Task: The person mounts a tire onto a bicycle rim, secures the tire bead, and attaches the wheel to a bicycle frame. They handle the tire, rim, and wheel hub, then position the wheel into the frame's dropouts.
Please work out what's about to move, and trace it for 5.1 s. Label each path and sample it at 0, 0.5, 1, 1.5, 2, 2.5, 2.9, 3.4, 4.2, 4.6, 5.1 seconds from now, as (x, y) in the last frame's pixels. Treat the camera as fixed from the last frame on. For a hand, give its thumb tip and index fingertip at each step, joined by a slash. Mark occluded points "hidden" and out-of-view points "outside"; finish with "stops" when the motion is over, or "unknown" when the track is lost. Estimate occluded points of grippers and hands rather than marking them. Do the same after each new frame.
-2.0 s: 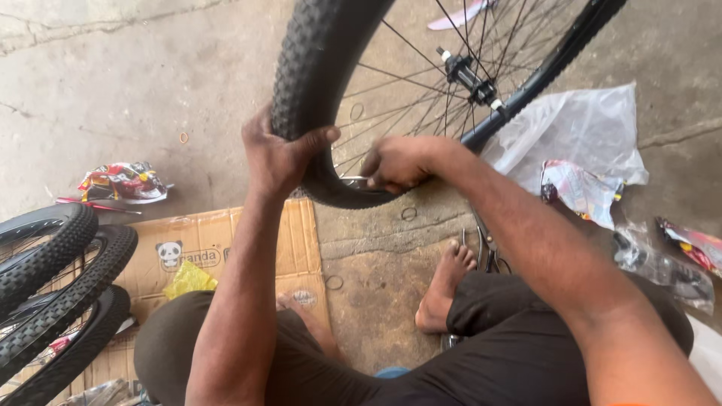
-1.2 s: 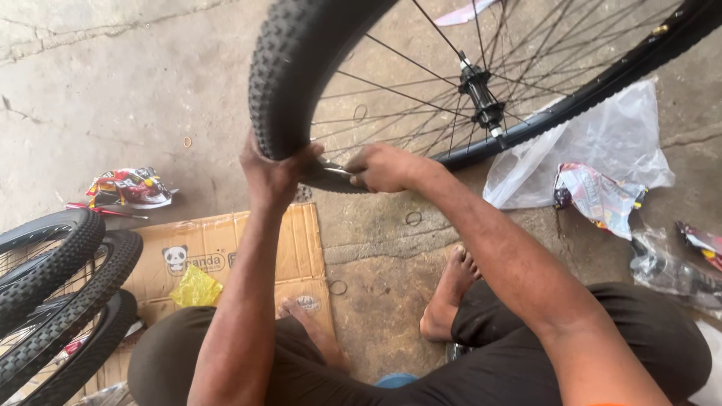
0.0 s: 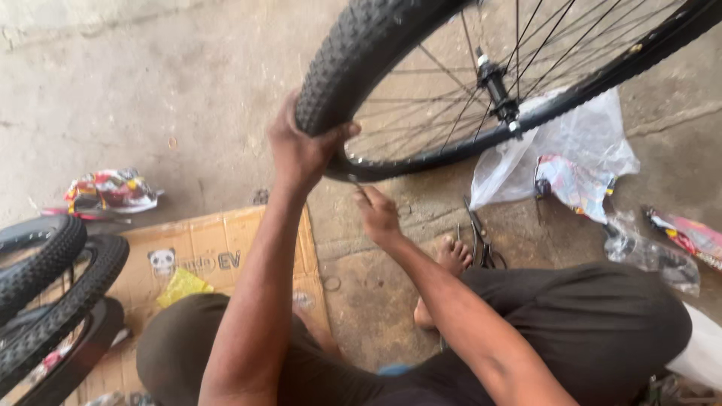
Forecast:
black bicycle wheel with knobby tire: (494, 88) (499, 92) (505, 88) (494, 70) (360, 82) (379, 75) stops
metal tire lever: (360, 188) (366, 168) (367, 172) (357, 207) (406, 197) (416, 154) (419, 105) hidden hidden hidden hidden
left hand: (357, 125)/(321, 93) (365, 130)/(332, 98) (368, 123)/(331, 96) (368, 110)/(319, 99) (288, 142)/(269, 155) (381, 145)/(366, 140) (428, 141)/(422, 136) (548, 152)/(543, 147) (571, 235)/(569, 237) (565, 230)/(566, 226) (599, 48)/(573, 44)
right hand: (353, 194)/(353, 190) (378, 175)/(384, 185) (376, 175)/(375, 181) (353, 201)/(351, 205) (397, 189)/(396, 194) (405, 151)/(401, 154) (419, 118)/(418, 117) (564, 139)/(556, 138) (466, 332)/(462, 323) (467, 320)/(469, 321) (633, 92)/(655, 70)

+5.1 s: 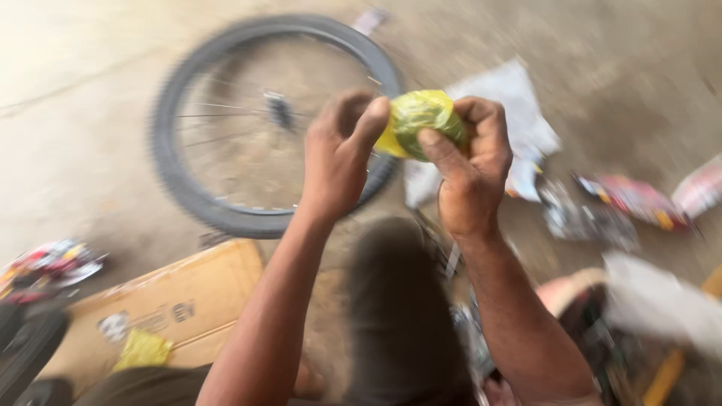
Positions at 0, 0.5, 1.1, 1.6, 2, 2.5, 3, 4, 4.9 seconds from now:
black bicycle wheel with knobby tire: (278, 118) (278, 118) (278, 118) (278, 118) (278, 118) (278, 118) (280, 115) (251, 162) (295, 167)
metal freewheel sprocket: (429, 126) (271, 214) (245, 215) (257, 211) (257, 203) (303, 130) (338, 124) (306, 149) hidden
yellow plastic wrapper: (415, 120) (213, 216) (195, 214) (217, 199) (222, 208) (236, 290) stops
left hand: (383, 105)/(379, 98) (246, 188)/(258, 191) (215, 189)/(224, 197) (229, 190)/(243, 192) (215, 195)/(231, 204) (342, 245)/(334, 201) (333, 201)/(336, 177) (226, 146)/(233, 142) (250, 160)/(252, 147)
right hand: (429, 134)/(445, 111) (258, 189)/(257, 188) (243, 206)/(243, 207) (261, 166)/(270, 166) (259, 202)/(258, 201) (335, 117)/(304, 128) (342, 93)/(340, 92) (310, 159)/(314, 148) (299, 172)/(303, 145)

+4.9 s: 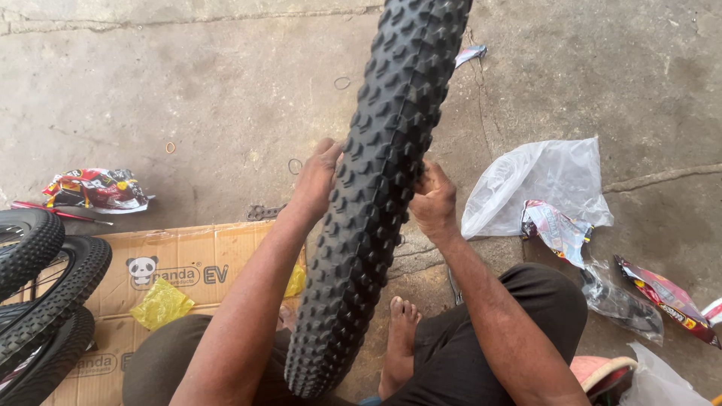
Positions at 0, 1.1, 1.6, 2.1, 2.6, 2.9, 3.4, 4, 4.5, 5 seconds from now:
black bicycle wheel with knobby tire: (378, 175) (394, 177) (354, 174) (346, 177) (354, 177) (360, 175) (346, 171) (340, 178) (327, 171) (341, 187)
metal freewheel sprocket: hidden hidden (394, 171) (388, 173) (396, 175) (400, 176) (387, 174) (389, 181) (385, 177) (387, 194)
left hand: (353, 158)/(352, 145) (352, 156)/(355, 145) (351, 164)/(343, 145) (355, 169)/(350, 159) (365, 173)/(353, 144) (353, 164)/(354, 144) (357, 183)/(350, 165) (346, 167)/(342, 152) (346, 141)/(341, 127) (343, 186)/(340, 173)
right hand: (396, 184)/(406, 159) (434, 161)/(413, 165) (432, 166)/(414, 162) (438, 156)/(416, 154) (400, 167)/(383, 166) (386, 182)/(392, 155) (383, 190)/(386, 165) (374, 203)/(386, 165) (368, 186)/(382, 158) (405, 174)/(380, 178)

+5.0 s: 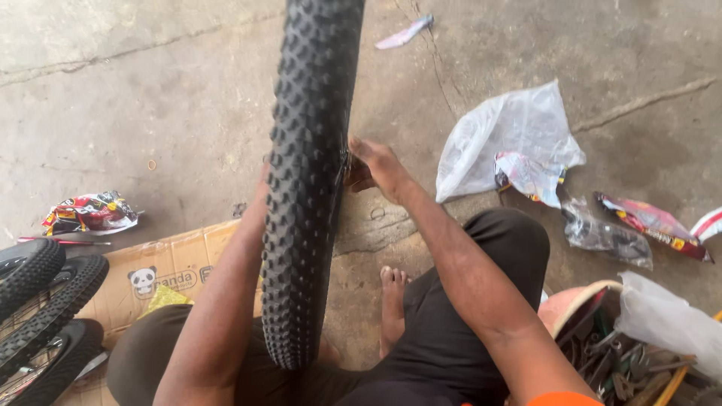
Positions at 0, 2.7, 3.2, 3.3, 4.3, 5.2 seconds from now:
black bicycle wheel with knobby tire: (309, 167) outside outside outside outside outside
left hand: (307, 163)/(304, 153) outside outside outside outside outside

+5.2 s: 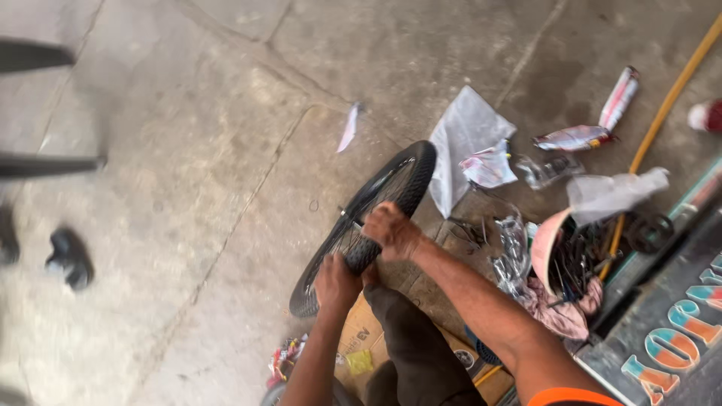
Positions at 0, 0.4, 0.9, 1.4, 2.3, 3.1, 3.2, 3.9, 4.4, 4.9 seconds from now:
black bicycle wheel with knobby tire: (361, 226) (363, 221) (343, 237) (346, 270) (314, 321) (336, 341) (335, 349) (332, 353) (335, 338) (369, 314)
black bicycle wheel with knobby tire: outside outside outside outside outside outside outside outside outside (352, 354)
left hand: (361, 264)/(342, 262) (351, 280)/(339, 266) (292, 271)/(297, 252) (296, 294)/(306, 276) (268, 308)/(280, 298) (319, 344)/(338, 336) (318, 352)/(339, 347) (313, 361)/(333, 352) (314, 358)/(338, 337) (361, 327)/(369, 298)
right hand: (372, 246)/(363, 234) (379, 252)/(367, 243) (337, 270)/(327, 254) (333, 310)/(343, 288) (307, 357)/(318, 351) outside outside outside outside outside

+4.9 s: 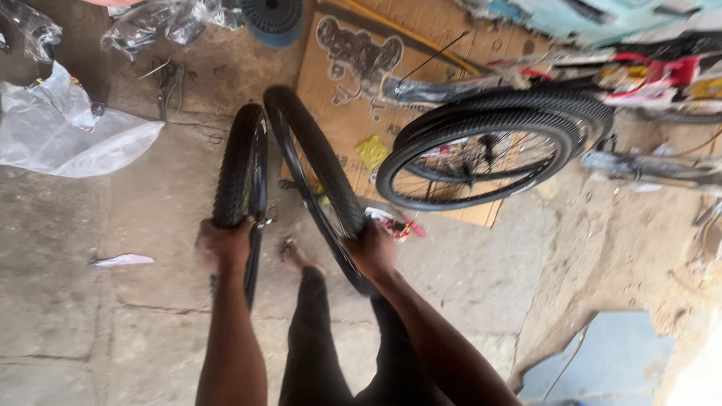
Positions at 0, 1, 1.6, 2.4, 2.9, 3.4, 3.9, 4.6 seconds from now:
black bicycle wheel with knobby tire: (239, 209) (221, 217) (220, 201) (108, 159) (55, 162) (16, 165) outside outside
black bicycle wheel with knobby tire: (322, 192) (286, 176) (276, 173) (166, 123) (138, 130) (118, 136) outside outside
left hand: (254, 214)/(222, 216) (252, 224)/(221, 224) (237, 210)/(211, 213) (143, 159)/(130, 164) (80, 161)/(81, 179) (21, 166)/(47, 165) outside outside
right hand: (342, 236)/(360, 224) (239, 185)/(271, 175) (232, 181)/(241, 165) (96, 150)/(114, 124) (28, 150)/(60, 130) outside/(14, 137) outside outside

